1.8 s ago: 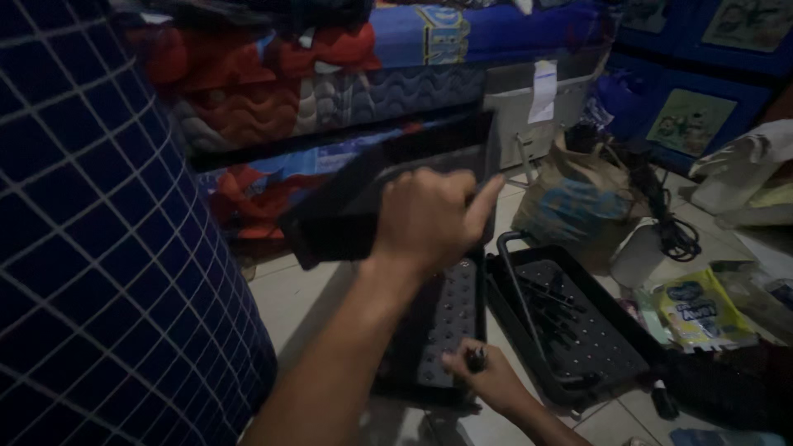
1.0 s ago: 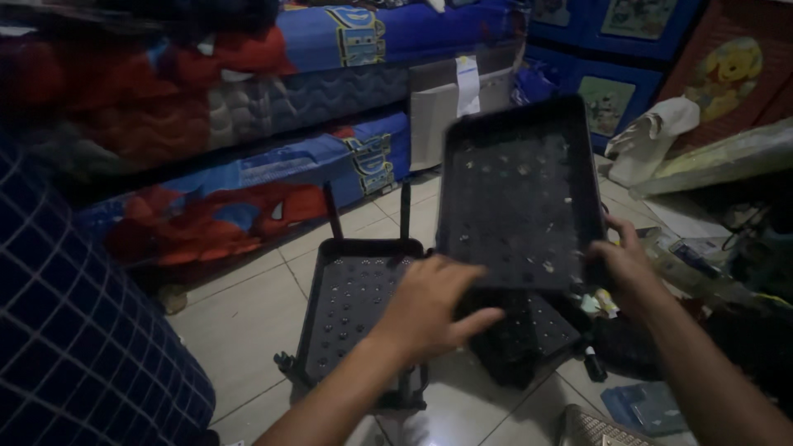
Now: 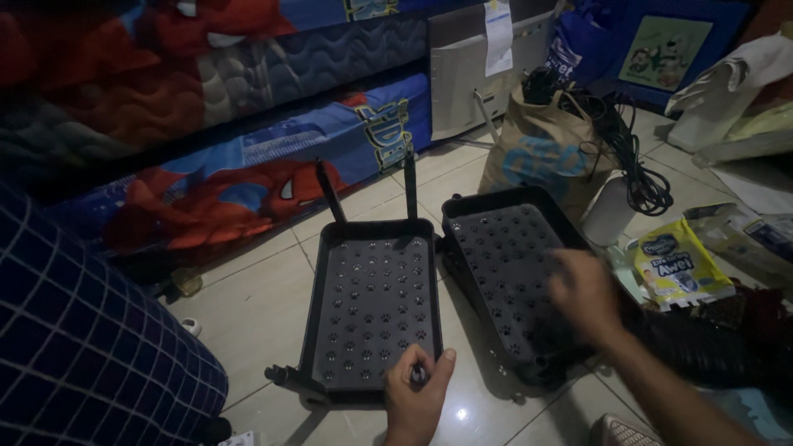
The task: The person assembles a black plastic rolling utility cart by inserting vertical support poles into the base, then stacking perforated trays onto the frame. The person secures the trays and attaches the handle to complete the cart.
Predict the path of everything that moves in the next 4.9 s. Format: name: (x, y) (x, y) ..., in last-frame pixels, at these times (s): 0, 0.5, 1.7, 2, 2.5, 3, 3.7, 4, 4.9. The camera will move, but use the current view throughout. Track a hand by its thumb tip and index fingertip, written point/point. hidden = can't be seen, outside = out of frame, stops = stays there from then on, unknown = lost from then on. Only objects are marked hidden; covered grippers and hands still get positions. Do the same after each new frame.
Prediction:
black wheeled base tray: (374, 307) (374, 307) (374, 307) (374, 307) (385, 315) (387, 323) (405, 385) (405, 385) (401, 358)
black support pole: (419, 375) (427, 379) (526, 258) (504, 267) stops
black support pole: (295, 380) (295, 380) (303, 386) (304, 387) (355, 383) (314, 328) (452, 314) (529, 259) (525, 264)
black support pole: (330, 193) (330, 193) (330, 193) (330, 193) (330, 193) (330, 193) (330, 193) (330, 193) (317, 242)
left hand: (449, 353)/(429, 380) (456, 359)/(438, 381) (315, 326)/(288, 300) (333, 367)/(319, 380) (383, 373)/(366, 393) (343, 297)/(330, 327) (439, 291)/(426, 275) (363, 261)/(307, 249) (329, 217)/(332, 242)
right hand: (558, 279)/(554, 254) (420, 390)/(419, 369) (527, 302)/(549, 285) (487, 317)/(496, 292) (425, 403)/(415, 388) (423, 404)/(410, 389) (457, 349)/(462, 329) (526, 296)/(539, 292) (380, 383)/(381, 323)

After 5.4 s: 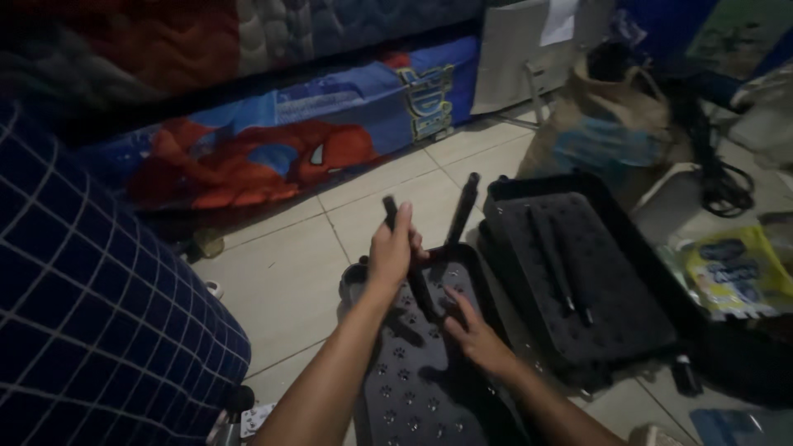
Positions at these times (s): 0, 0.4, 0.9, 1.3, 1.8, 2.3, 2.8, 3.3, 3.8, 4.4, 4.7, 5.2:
black wheeled base tray: (428, 359) (428, 359) (428, 359) (423, 356) (418, 360) (399, 363) (411, 362) (421, 374) (417, 373) (413, 392) (412, 391) (414, 378)
black support pole: (409, 260) (550, 244) (590, 253) stops
black support pole: (462, 211) (462, 211) (463, 198) (460, 206) (438, 217) (435, 216) (433, 213) (458, 266) (534, 273) (556, 302) stops
left hand: (405, 202)/(414, 229) (477, 215)/(429, 191) (484, 186)/(468, 195) (485, 188)/(470, 209) (464, 208)/(444, 224) (443, 184)/(432, 205) (468, 189)/(446, 213) (464, 235)/(459, 241) (464, 368)/(449, 337) (338, 347)/(302, 303) (332, 346)/(299, 306) (330, 344)/(291, 313)
right hand: (437, 322)/(444, 287) (558, 272)/(547, 267) (540, 280)/(552, 255) (440, 361)/(452, 314) (434, 372)/(440, 319) (446, 360)/(443, 330) (429, 386)/(437, 323) (464, 317)/(462, 293) (561, 286)/(568, 258) outside/(528, 406) outside/(513, 434) (527, 418)/(534, 408)

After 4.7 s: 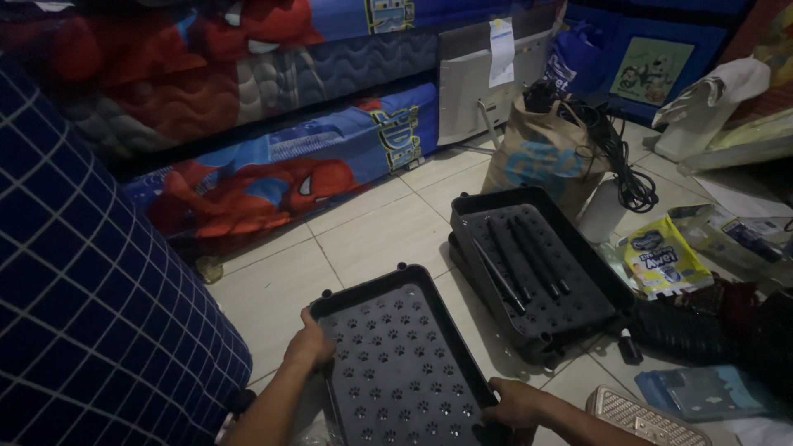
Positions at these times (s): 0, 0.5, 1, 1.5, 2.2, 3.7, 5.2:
black wheeled base tray: (399, 365) (401, 359) (374, 331) (387, 317) (386, 341) (391, 325) (386, 309)
black support pole: (498, 276) (498, 276) (498, 276) (498, 276) (498, 276) (366, 328) (455, 317)
left hand: (331, 338)/(302, 309) (329, 339)/(294, 317) (308, 339)/(257, 318) (305, 351)/(291, 356) (316, 381)/(313, 379) (301, 371)/(311, 369) (439, 365)/(435, 359)
right hand: (484, 417)/(486, 399) (497, 386)/(503, 381) (446, 392)/(464, 389) (467, 353)/(478, 333) (487, 337)/(494, 323) (336, 367)/(353, 365) (447, 331)/(454, 320)

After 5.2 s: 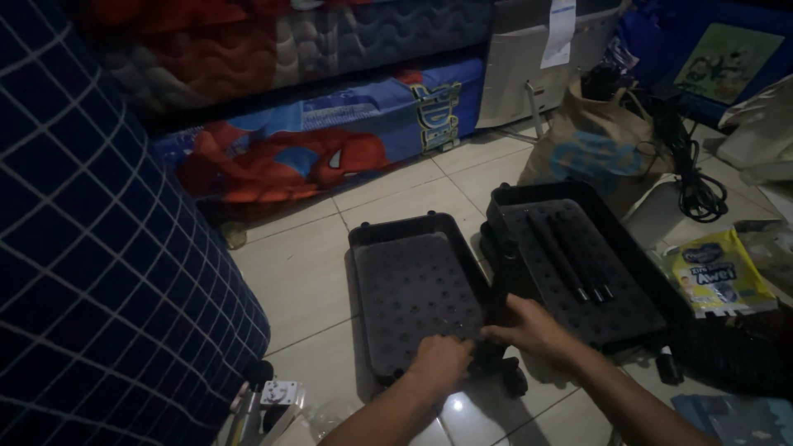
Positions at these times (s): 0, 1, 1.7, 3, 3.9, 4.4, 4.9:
black support pole: (555, 256) (555, 256) (555, 256) (555, 256) (560, 243) (575, 220) (412, 257)
black support pole: (496, 316) (491, 303) (504, 292) (497, 301) (495, 302) (499, 298) hidden
left hand: (469, 362)/(464, 355) (456, 356)/(452, 348) (538, 275)/(520, 293) (524, 276)/(505, 297) (529, 282)/(512, 304) (530, 283)/(524, 291) (414, 263)/(406, 227)
right hand: (485, 331)/(493, 318) (479, 339)/(477, 325) (487, 349)/(484, 321) (488, 340)/(483, 320) (579, 276)/(584, 262) (587, 242)/(586, 237) (417, 324)/(415, 294)

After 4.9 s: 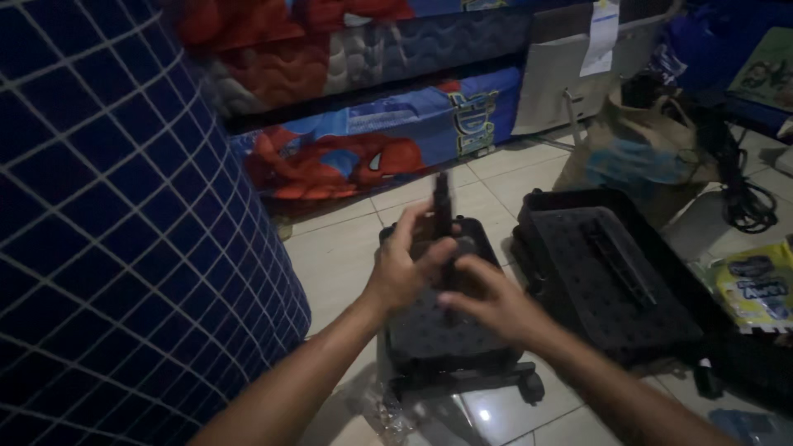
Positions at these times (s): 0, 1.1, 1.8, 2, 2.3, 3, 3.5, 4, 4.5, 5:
black wheeled base tray: (446, 310) (448, 284) (449, 289) (446, 294) (450, 300) (418, 277) (431, 310) (435, 298) (460, 280) (462, 270)
black support pole: (444, 242) (417, 307) (412, 317) (412, 317) (470, 165) stops
left hand: (445, 242)/(440, 213) (433, 275)/(423, 297) (429, 283)/(420, 303) (419, 285)/(422, 298) (392, 334)/(406, 315) (360, 337)/(360, 328) (459, 385)/(466, 374) (399, 360)/(396, 359) (468, 363)/(468, 357) (464, 352)/(457, 339)
right hand: (445, 302)/(444, 276) (415, 352)/(413, 340) (411, 359)/(412, 332) (413, 369)/(418, 348) (421, 382)/(430, 347) (509, 331)/(521, 327) (475, 342)/(494, 325) (512, 342)/(519, 326) (611, 290)/(630, 269) (615, 280)/(631, 272)

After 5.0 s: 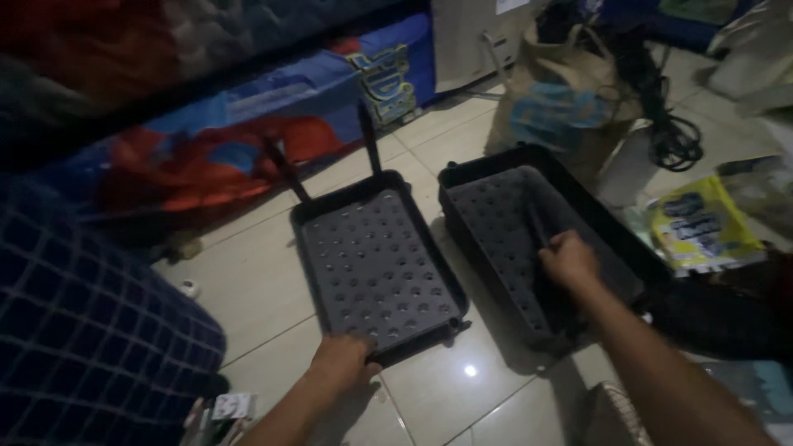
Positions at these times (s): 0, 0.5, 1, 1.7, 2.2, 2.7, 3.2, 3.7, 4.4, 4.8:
black wheeled base tray: (375, 266) (365, 271) (357, 275) stops
black support pole: (540, 232) (392, 277) (357, 334) (315, 355) (299, 359) (306, 353) (300, 362) (298, 360) (299, 354) (301, 354)
black support pole: (554, 224) (554, 224) (554, 224) (554, 224) (554, 224) (538, 228) (457, 292) (454, 311) (431, 322) (425, 319)
left hand: (375, 370)/(368, 354) (343, 394)/(346, 354) (338, 394)/(334, 371) (325, 373)/(322, 325) (331, 332)/(324, 356) (336, 327)/(325, 355) (332, 332)/(324, 361) (330, 329)/(320, 357) (332, 326)/(325, 353) (331, 327)/(325, 352)
right hand: (542, 250)/(559, 238) (404, 334)/(404, 316) (349, 360)/(347, 343) (330, 391)/(329, 375) (471, 269)/(472, 250) (545, 250)/(558, 249) (444, 329)/(434, 309) (445, 346)/(433, 328) (460, 252)/(438, 228) (381, 276)/(388, 259)

